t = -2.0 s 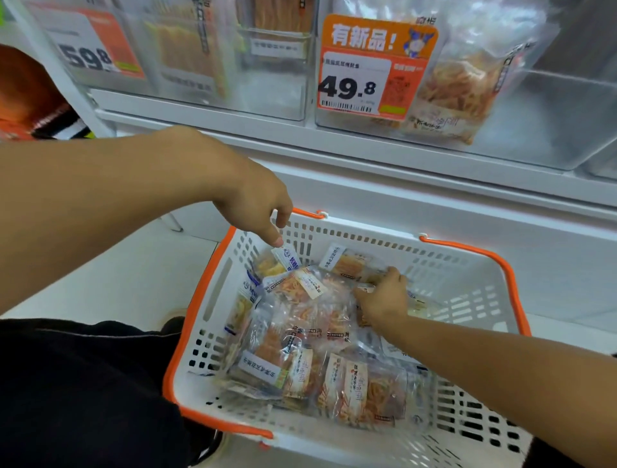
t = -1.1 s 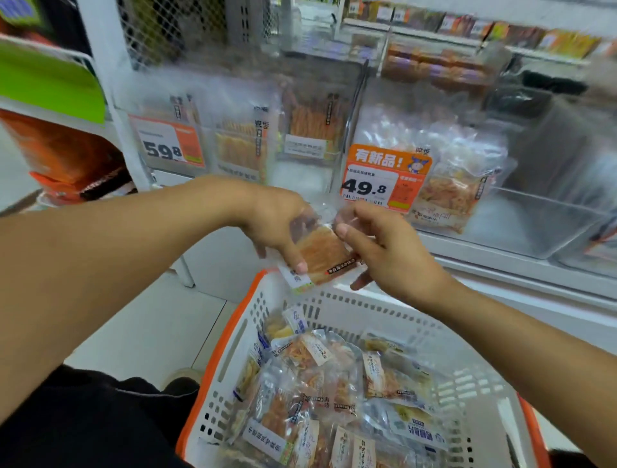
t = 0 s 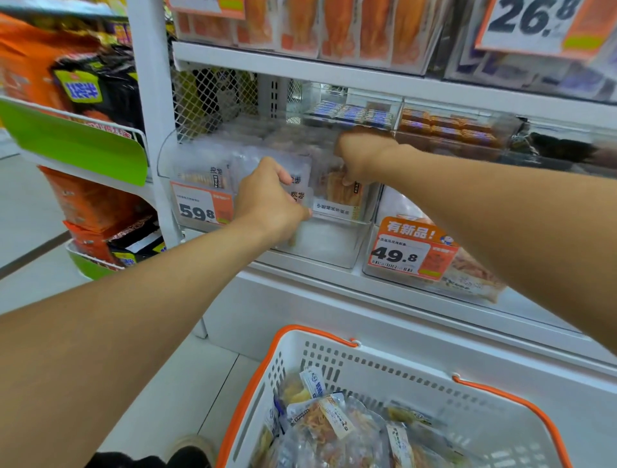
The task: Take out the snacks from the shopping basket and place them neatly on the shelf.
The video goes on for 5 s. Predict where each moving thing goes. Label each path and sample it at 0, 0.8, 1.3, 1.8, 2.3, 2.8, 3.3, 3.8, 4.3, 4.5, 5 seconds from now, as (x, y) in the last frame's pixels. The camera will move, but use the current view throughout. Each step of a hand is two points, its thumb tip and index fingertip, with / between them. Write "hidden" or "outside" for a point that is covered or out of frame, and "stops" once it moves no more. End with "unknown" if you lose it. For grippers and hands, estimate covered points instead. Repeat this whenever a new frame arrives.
clear packet of shredded squid: (326, 420) (326, 420) (323, 415) (416, 314) (557, 235) (550, 203) (510, 198) (524, 198) (525, 203) stops
left hand: (311, 207)/(287, 182) (317, 363)/(304, 349) (335, 352)/(323, 336) (410, 340)/(402, 332) (546, 237)/(553, 233) (536, 219)/(497, 193) (529, 217)/(499, 186) (550, 199)/(529, 172) (408, 443)/(392, 406) (411, 444)/(395, 404) (390, 422)/(381, 383)
right hand: (345, 180)/(345, 158) (337, 408)/(342, 387) (344, 426)/(348, 416) (479, 327)/(494, 321) (569, 264)/(565, 235) (550, 207)/(557, 174) (526, 183)/(543, 181) (577, 172)/(577, 151) outside outside outside/(441, 464)

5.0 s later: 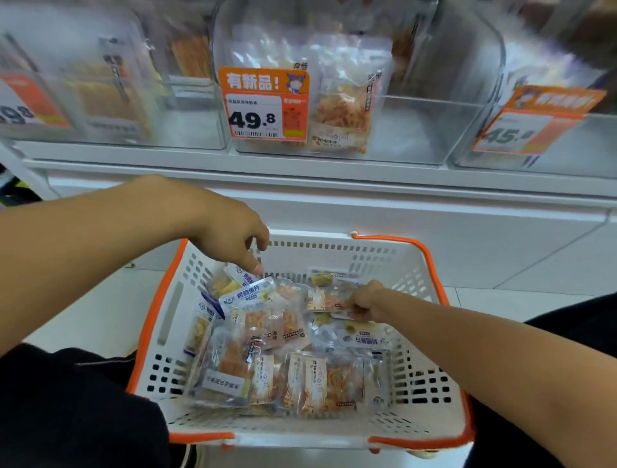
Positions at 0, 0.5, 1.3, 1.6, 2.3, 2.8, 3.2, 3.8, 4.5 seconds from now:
clear packet of shredded squid: (333, 299) (375, 95) (403, 52) (399, 49) (406, 57) (406, 57) (406, 57) hidden hidden
clear packet of shredded squid: (291, 323) (291, 323) (291, 323) (291, 323) (291, 323) (289, 329) (318, 282) (474, 14) (403, 57)
left hand: (267, 271)/(268, 247) (373, 127)/(367, 111) (353, 59)/(353, 41) (355, 55)/(354, 41) (296, 203)/(300, 190) (244, 271)/(243, 255) (260, 254)/(266, 216) (349, 61)/(354, 28) (330, 69)/(337, 43)
right hand: (341, 308)/(349, 302) (404, 82)/(386, 72) (423, 11)/(421, 15) (430, 7)/(418, 1) (343, 190)/(373, 193) (274, 326)/(287, 304) (327, 261)/(324, 262) (484, 18)/outside (426, 22)/(416, 13)

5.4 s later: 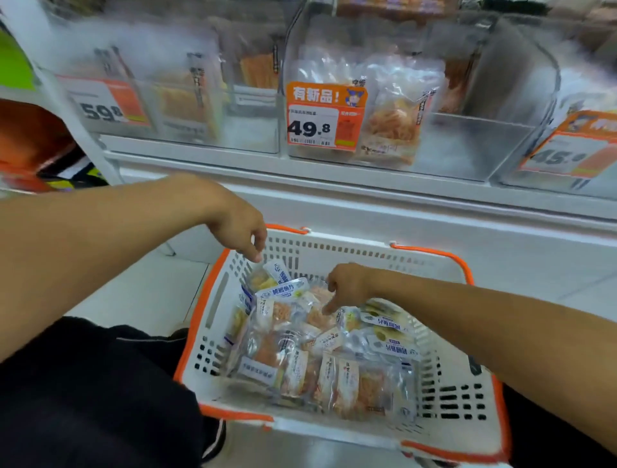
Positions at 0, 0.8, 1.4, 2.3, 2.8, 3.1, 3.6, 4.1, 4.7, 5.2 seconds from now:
clear packet of shredded squid: (275, 312) (268, 319) (461, 94) (441, 87) (443, 88) (443, 81) (453, 86) stops
clear packet of flat orange snack slices: (262, 355) (262, 355) (262, 355) (262, 355) (262, 355) (262, 355) (262, 355) (286, 292) (322, 13) (238, 32)
left hand: (265, 260)/(260, 251) (273, 247)/(267, 239) (437, 122)/(432, 118) (383, 90)/(380, 72) (389, 85)/(384, 64) (395, 82)/(396, 58) (241, 286)/(237, 266) (260, 259)/(264, 227) (294, 75)/(279, 37) (176, 68)/(169, 35)
right hand: (319, 311)/(339, 298) (277, 317)/(291, 319) (462, 140)/(448, 109) (439, 106)/(449, 43) (447, 104)/(463, 22) (449, 79)/(468, 21) (309, 325)/(314, 305) (304, 286)/(311, 280) (339, 38)/(324, 18) (257, 10)/(253, 0)

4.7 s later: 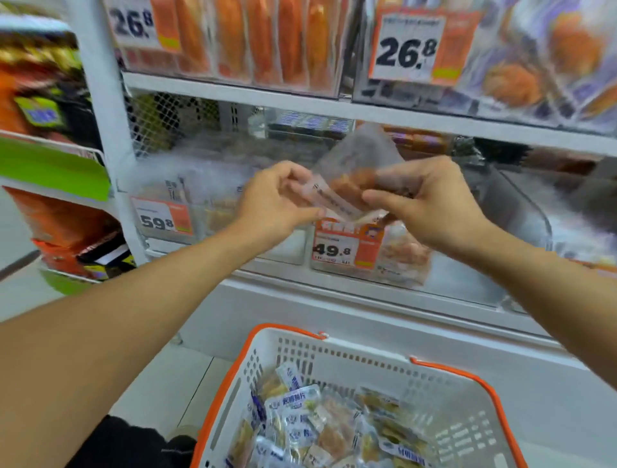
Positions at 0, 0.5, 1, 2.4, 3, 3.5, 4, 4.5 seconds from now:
clear packet of flat orange snack slices: (352, 183) (282, 175) (286, 199) stops
clear packet of shredded squid: hidden hidden hidden outside (387, 347) (496, 178) (467, 214) (450, 218)
left hand: (325, 215)/(315, 189) (228, 199)/(227, 176) (230, 197)/(223, 180) (277, 361)/(270, 350) (370, 352)/(371, 346) (455, 219)/(450, 216) (417, 222)/(423, 189) (415, 234)/(429, 203)
right hand: (364, 197)/(353, 185) (296, 160)/(294, 154) (290, 181)/(294, 176) outside/(334, 435) (403, 320)/(411, 314) (501, 205)/(489, 204) (494, 199)/(498, 197) (483, 197)/(474, 179)

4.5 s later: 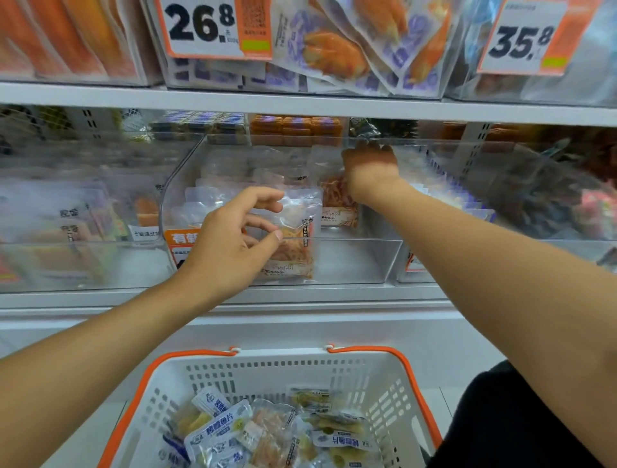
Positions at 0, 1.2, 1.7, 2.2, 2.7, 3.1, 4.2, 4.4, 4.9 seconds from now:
clear packet of shredded squid: (337, 201) (338, 213) (338, 213) (338, 213) hidden hidden hidden hidden hidden
clear packet of shredded squid: hidden outside (322, 387) (363, 190) (341, 203) (339, 201) hidden hidden (342, 196)
clear packet of shredded squid: outside outside outside hidden hidden hidden outside outside (271, 416)
left hand: (277, 231)/(285, 195) (228, 454)/(231, 427) (313, 376)/(303, 375) (289, 222)/(285, 202) (293, 238)/(295, 222) (291, 239)/(294, 223) (204, 425)/(204, 398) (192, 435)/(195, 406) (251, 419)/(270, 374)
right hand: (361, 175)/(352, 158) outside (313, 349)/(312, 344) (379, 200)/(391, 198) (358, 182)/(351, 175) (354, 188)/(349, 176) outside outside (249, 400)/(258, 387)

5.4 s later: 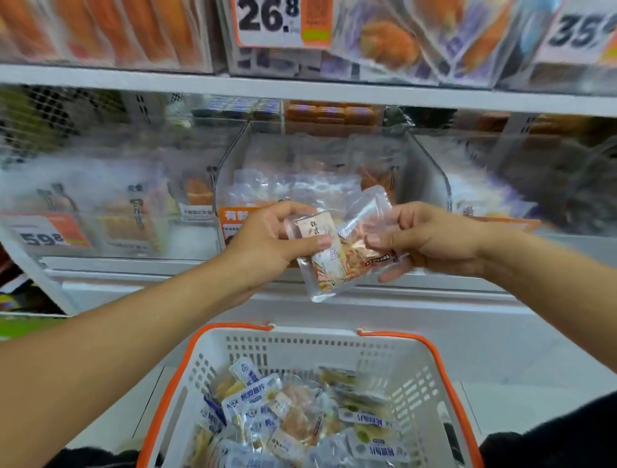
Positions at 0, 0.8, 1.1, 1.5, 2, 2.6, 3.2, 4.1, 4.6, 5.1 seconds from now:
clear packet of shredded squid: (345, 246) (377, 194) (378, 197) (384, 204) (384, 204) (384, 204) (384, 204) (384, 204) hidden hidden
clear packet of shredded squid: outside outside outside outside outside outside (266, 282) (320, 170) (385, 199) (387, 202)
left hand: (327, 245)/(324, 218) (328, 242)/(331, 230) (331, 245)/(332, 235) (305, 370)/(302, 351) (299, 418)/(300, 387) (288, 415)/(292, 379) (263, 298)/(276, 292) (266, 218)/(269, 206) (319, 232)/(324, 226) (322, 245)/(326, 239)
right hand: (372, 246)/(353, 241) (397, 174)/(393, 170) (387, 177)/(390, 164) (331, 349)/(345, 338) outside/(358, 455) (352, 465)/(360, 464) (300, 249)/(327, 285) (357, 157)/(352, 158) (403, 187)/(408, 184) (407, 180)/(405, 179)

